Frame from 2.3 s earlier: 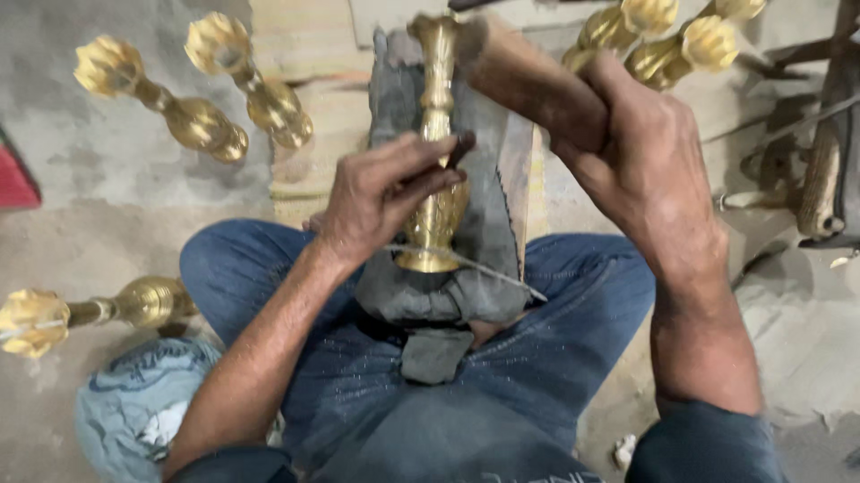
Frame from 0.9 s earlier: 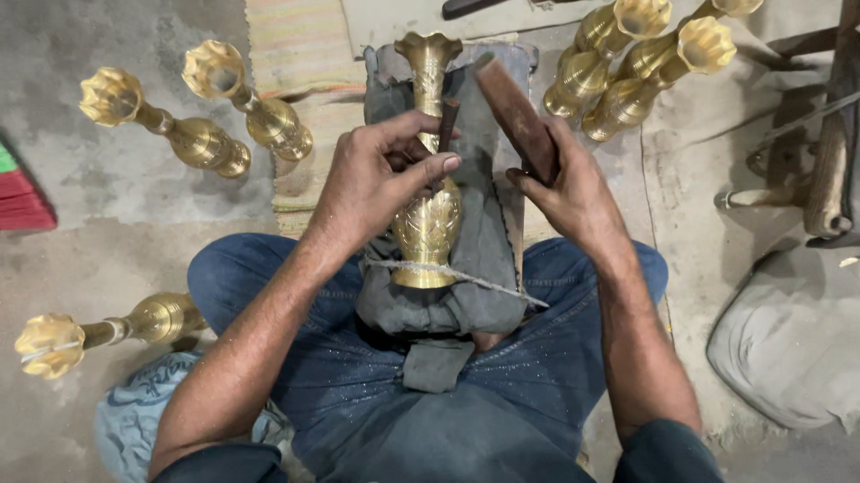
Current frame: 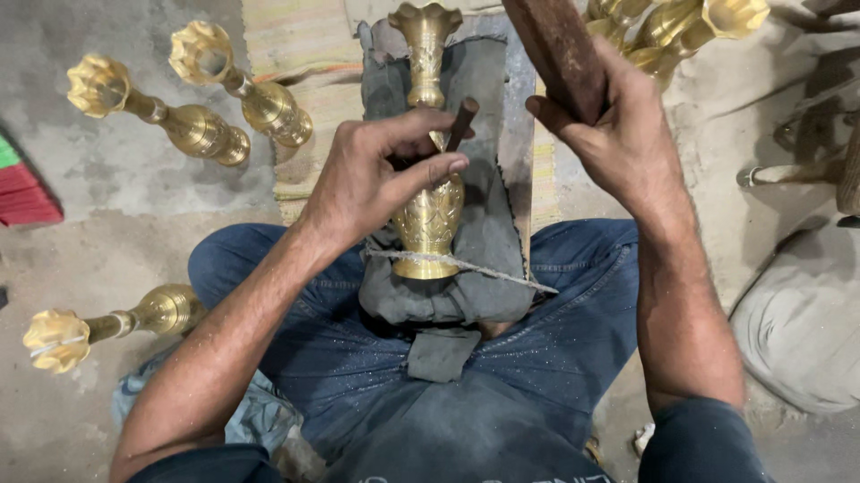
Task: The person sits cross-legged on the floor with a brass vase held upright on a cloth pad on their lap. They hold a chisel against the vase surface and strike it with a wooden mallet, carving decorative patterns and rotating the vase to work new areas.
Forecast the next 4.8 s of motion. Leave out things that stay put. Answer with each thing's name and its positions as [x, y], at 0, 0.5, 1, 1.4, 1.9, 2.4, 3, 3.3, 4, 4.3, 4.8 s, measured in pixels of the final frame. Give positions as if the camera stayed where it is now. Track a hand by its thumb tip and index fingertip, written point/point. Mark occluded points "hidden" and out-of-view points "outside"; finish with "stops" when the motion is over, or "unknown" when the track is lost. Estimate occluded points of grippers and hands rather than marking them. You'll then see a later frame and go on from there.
wooden mallet: [559, 51] [528, 80] [523, 85] [535, 76] [525, 86] [530, 80] [574, 37] [566, 44] [562, 47] [534, 80] [558, 43]
right hand: [538, 113]/[555, 67] [556, 125]/[571, 82] [554, 124]/[573, 84] [551, 120]/[567, 87] [549, 122]/[567, 79] [561, 110]/[572, 92] [546, 106]/[562, 59] [556, 119]/[574, 95] [546, 120]/[560, 82] [552, 119]/[568, 78] [541, 115]/[565, 80]

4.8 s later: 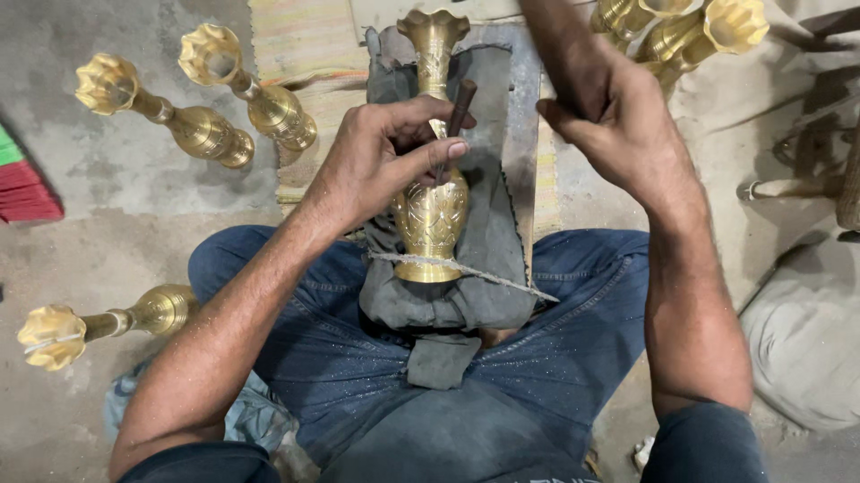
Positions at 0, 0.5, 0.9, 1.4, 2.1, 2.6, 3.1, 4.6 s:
wooden mallet: [564, 51] [525, 87] [573, 46] [529, 74] [529, 82] [550, 55] [534, 67] [572, 51]
right hand: [547, 121]/[571, 88] [551, 122]/[570, 91] [540, 113]/[561, 68] [549, 115]/[567, 90] [552, 122]/[567, 88] [545, 119]/[554, 71] [545, 116]/[553, 85] [538, 108]/[564, 85]

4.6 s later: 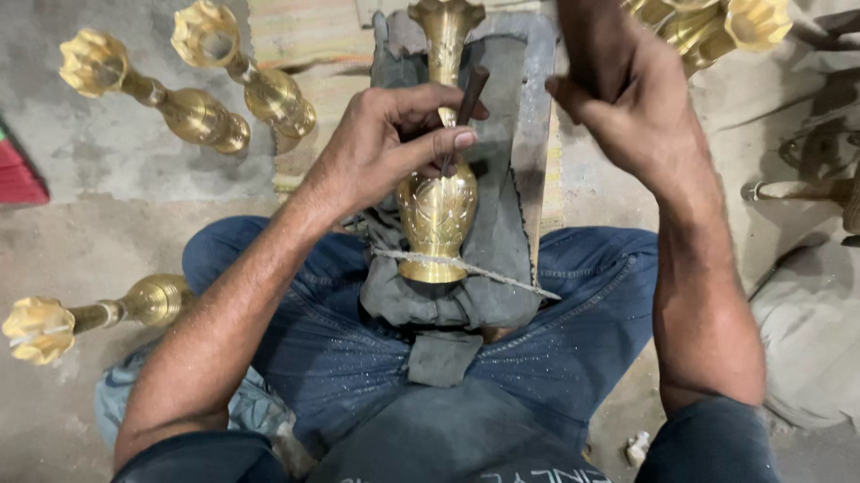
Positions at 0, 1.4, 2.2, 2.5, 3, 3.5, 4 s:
wooden mallet: [595, 40] [539, 62] [551, 57] [556, 57] [625, 40] [580, 54] [538, 79]
right hand: [555, 101]/[584, 76] [556, 112]/[573, 76] [559, 113]/[583, 84] [556, 108]/[584, 80] [575, 71]/[608, 67] [553, 110]/[576, 84] [548, 117]/[572, 92]

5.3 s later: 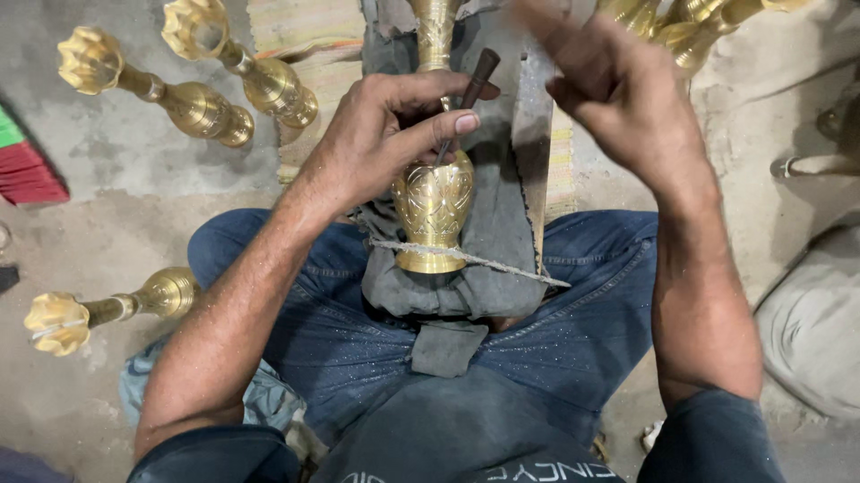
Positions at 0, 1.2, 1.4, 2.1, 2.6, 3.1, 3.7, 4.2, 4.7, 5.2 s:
dark metal chisel: [466, 103] [332, 65] [353, 60] [469, 147] [482, 162] stops
wooden mallet: [564, 43] [451, 125] [454, 128] [569, 125] [639, 117] [564, 134] [565, 129] [576, 120] [584, 116] [648, 106]
left hand: [472, 128]/[487, 94] [353, 77]/[350, 47] [378, 65]/[371, 39] [472, 181]/[476, 138] [480, 193]/[488, 146] [478, 194]/[485, 149] [478, 192]/[487, 148] [481, 188]/[487, 144] [480, 188]/[488, 144] [477, 189]/[480, 147]
right hand: [556, 96]/[573, 70] [439, 206]/[469, 107] [448, 200]/[480, 111] [572, 165]/[591, 122] [617, 154]/[646, 112] [593, 152]/[621, 130] [612, 169]/[627, 143] [607, 146]/[637, 118] [606, 153]/[624, 117] [596, 147]/[632, 109]

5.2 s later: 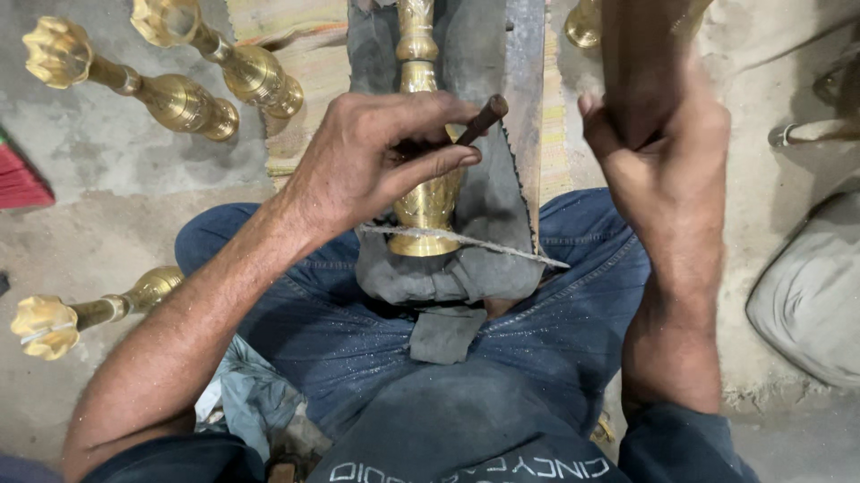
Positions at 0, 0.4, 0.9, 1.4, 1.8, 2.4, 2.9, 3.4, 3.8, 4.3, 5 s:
dark metal chisel: [472, 133] [471, 130] [467, 136] [468, 125] [465, 122] [467, 125] [467, 120] [463, 116] [462, 112] [462, 106] [457, 100]
wooden mallet: [642, 64] [629, 68] [548, 98] [594, 74] [573, 79] [579, 65] [620, 77] [552, 80] [548, 72] [572, 59] [622, 41]
left hand: [467, 164]/[468, 120] [466, 160]/[472, 116] [464, 161]/[471, 113] [465, 156]/[471, 109] [463, 154]/[469, 105] [464, 155]/[470, 108] [462, 154]/[470, 108] [461, 147]/[466, 100] [457, 142]/[464, 92] [461, 137]/[465, 89] [456, 131]/[461, 82]
right hand: [590, 113]/[626, 69] [589, 118]/[620, 69] [590, 114]/[618, 68] [606, 120]/[621, 90] [603, 115]/[619, 81] [610, 110]/[618, 83] [600, 111]/[614, 66] [595, 107]/[620, 69] [597, 107]/[620, 71] [608, 103]/[621, 69] [588, 87]/[603, 50]

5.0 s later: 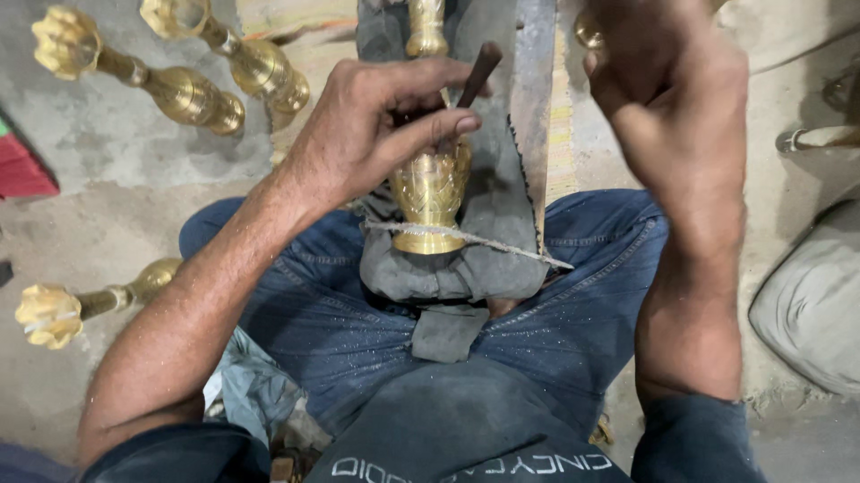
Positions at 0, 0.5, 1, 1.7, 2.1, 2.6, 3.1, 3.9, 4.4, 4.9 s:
dark metal chisel: [468, 97] [469, 99] [467, 99] [464, 93] [462, 93] [459, 88] [455, 82] [446, 75] stops
wooden mallet: [636, 40] [623, 36] [547, 47] [626, 36] [621, 23] [628, 17] [561, 10] outside [539, 6] outside
left hand: [466, 128]/[472, 79] [469, 130]/[468, 86] [468, 126]/[466, 80] [466, 122]/[462, 80] [466, 122]/[457, 83] [465, 114]/[456, 76] [460, 109]/[455, 74] [454, 101]/[452, 58] stops
right hand: [600, 86]/[617, 50] [588, 86]/[616, 49] [589, 91]/[603, 40] [599, 69]/[618, 51] [577, 58]/[611, 40] [593, 48]/[603, 33] [594, 53]/[611, 33] [592, 44]/[630, 20] [590, 47]/[621, 10] [580, 43]/[615, 18]

